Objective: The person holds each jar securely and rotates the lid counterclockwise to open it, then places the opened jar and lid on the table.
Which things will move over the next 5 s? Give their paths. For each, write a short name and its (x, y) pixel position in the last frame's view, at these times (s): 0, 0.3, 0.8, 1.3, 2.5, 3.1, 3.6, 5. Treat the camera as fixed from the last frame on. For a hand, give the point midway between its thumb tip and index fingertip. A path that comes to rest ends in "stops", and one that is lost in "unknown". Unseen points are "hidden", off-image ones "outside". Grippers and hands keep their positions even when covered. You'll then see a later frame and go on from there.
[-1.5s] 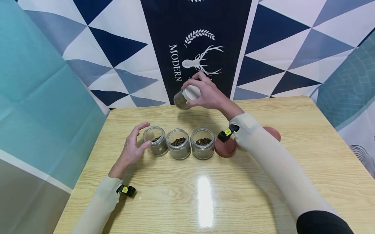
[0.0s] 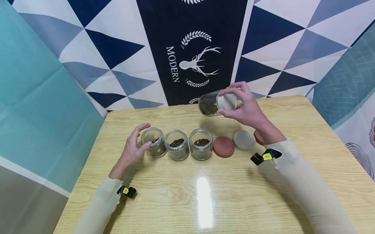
clear glass jar with dark beans: (210, 104) (215, 105) (214, 105) (215, 108) (207, 115) (200, 119) (197, 121) (191, 121)
off-white round jar lid: (227, 101) (232, 103) (233, 102) (233, 105) (225, 112) (219, 117) (214, 118) (207, 117)
left hand: (156, 133) (156, 133) (156, 131) (159, 125) (190, 113) (203, 115) (209, 118) (204, 120)
right hand: (226, 103) (231, 104) (233, 103) (233, 106) (227, 114) (220, 120) (214, 121) (209, 116)

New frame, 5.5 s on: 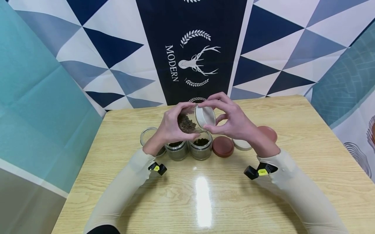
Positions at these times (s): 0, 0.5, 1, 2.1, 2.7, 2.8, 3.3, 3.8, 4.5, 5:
right hand: (208, 116) (210, 120) (212, 124) (208, 116) (207, 118) (207, 119) (207, 121) (206, 114) (205, 119) (206, 124)

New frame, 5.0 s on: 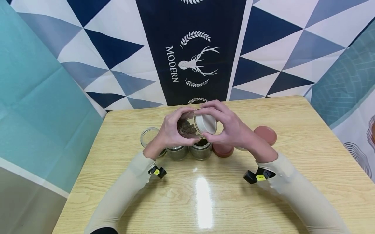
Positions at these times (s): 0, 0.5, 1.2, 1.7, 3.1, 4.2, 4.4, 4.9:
right hand: (206, 124) (206, 116) (206, 119) (207, 125) (206, 122) (207, 118) (207, 119) (208, 124)

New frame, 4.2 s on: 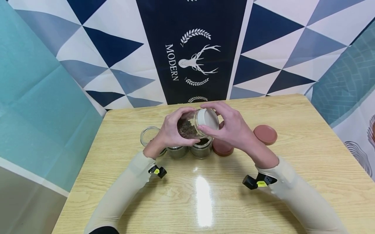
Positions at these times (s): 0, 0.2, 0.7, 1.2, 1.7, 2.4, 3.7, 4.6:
clear glass jar with dark beans: (190, 125) (190, 124) (190, 124) (191, 123) (191, 122) (188, 120) (169, 113) (169, 114)
off-white round jar lid: (209, 120) (208, 120) (209, 122) (215, 119) (227, 113) (241, 105) (249, 103) (244, 117)
left hand: (202, 125) (202, 125) (202, 124) (200, 124) (199, 123) (196, 120) (175, 113) (175, 113)
right hand: (207, 117) (207, 118) (208, 123) (214, 120) (226, 113) (238, 105) (248, 102) (244, 119)

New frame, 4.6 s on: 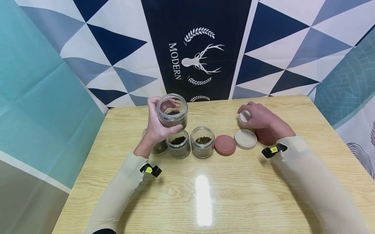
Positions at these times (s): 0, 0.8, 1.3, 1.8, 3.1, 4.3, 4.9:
clear glass jar with dark beans: (172, 112) (173, 113) (172, 111) (166, 109) (127, 111) (139, 121) (142, 124)
left hand: (178, 112) (179, 112) (179, 110) (172, 110) (131, 109) (144, 120) (147, 123)

